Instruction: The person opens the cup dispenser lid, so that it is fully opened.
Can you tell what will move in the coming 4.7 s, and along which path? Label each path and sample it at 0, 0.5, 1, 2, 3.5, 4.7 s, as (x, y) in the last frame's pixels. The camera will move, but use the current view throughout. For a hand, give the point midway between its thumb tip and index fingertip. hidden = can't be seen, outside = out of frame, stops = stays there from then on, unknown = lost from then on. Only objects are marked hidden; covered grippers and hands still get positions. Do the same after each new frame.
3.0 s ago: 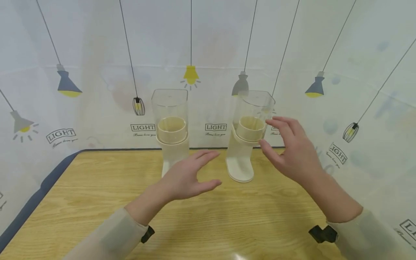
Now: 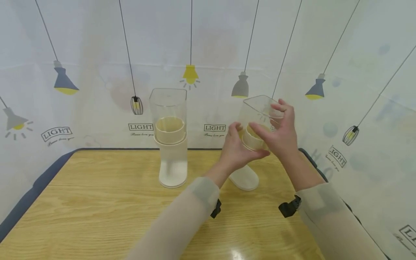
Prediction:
clear plastic dispenser lid: (259, 120) (259, 120) (260, 121) (258, 121) (262, 117) (317, 131)
right hand: (260, 115) (258, 112) (258, 113) (255, 109) (262, 106) (320, 119)

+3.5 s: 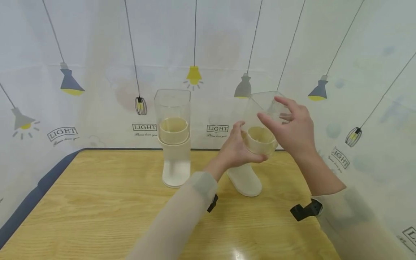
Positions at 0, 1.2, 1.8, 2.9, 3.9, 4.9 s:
clear plastic dispenser lid: (265, 118) (320, 133) (315, 155) (300, 158) (298, 154) (299, 155)
left hand: (253, 138) (250, 140) (248, 137) (248, 135) (247, 133) (224, 157)
right hand: (265, 107) (323, 120) (315, 141) (301, 147) (299, 145) (266, 149)

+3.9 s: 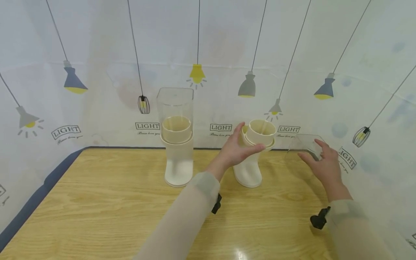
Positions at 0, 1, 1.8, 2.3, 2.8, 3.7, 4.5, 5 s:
cream cup dispenser stand: (178, 150) (178, 150) (178, 150) (178, 150) (178, 151) (180, 156) (182, 158) (183, 158)
left hand: (251, 133) (227, 157) (177, 151) (163, 128) (176, 123) (180, 135) (183, 139) (183, 138)
right hand: (304, 145) (271, 149) (222, 142) (195, 115) (181, 112) (186, 116) (188, 117) (183, 115)

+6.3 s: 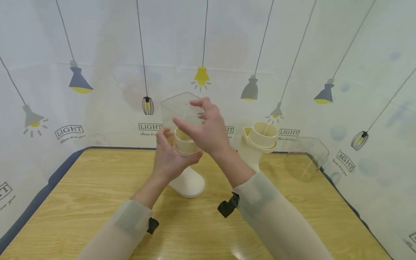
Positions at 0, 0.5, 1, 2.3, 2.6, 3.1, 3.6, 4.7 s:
clear plastic dispenser lid: (184, 120) (184, 118) (190, 114) (254, 131) (264, 143) (282, 168) (297, 179) (324, 186)
cream cup dispenser stand: (187, 161) (187, 161) (187, 161) (187, 160) (187, 161) (186, 159) (183, 158) (183, 153)
left hand: (187, 140) (188, 141) (187, 141) (183, 144) (185, 144) (184, 141) (180, 138) (178, 132)
right hand: (185, 111) (183, 111) (193, 106) (257, 127) (268, 138) (282, 156) (295, 167) (326, 171)

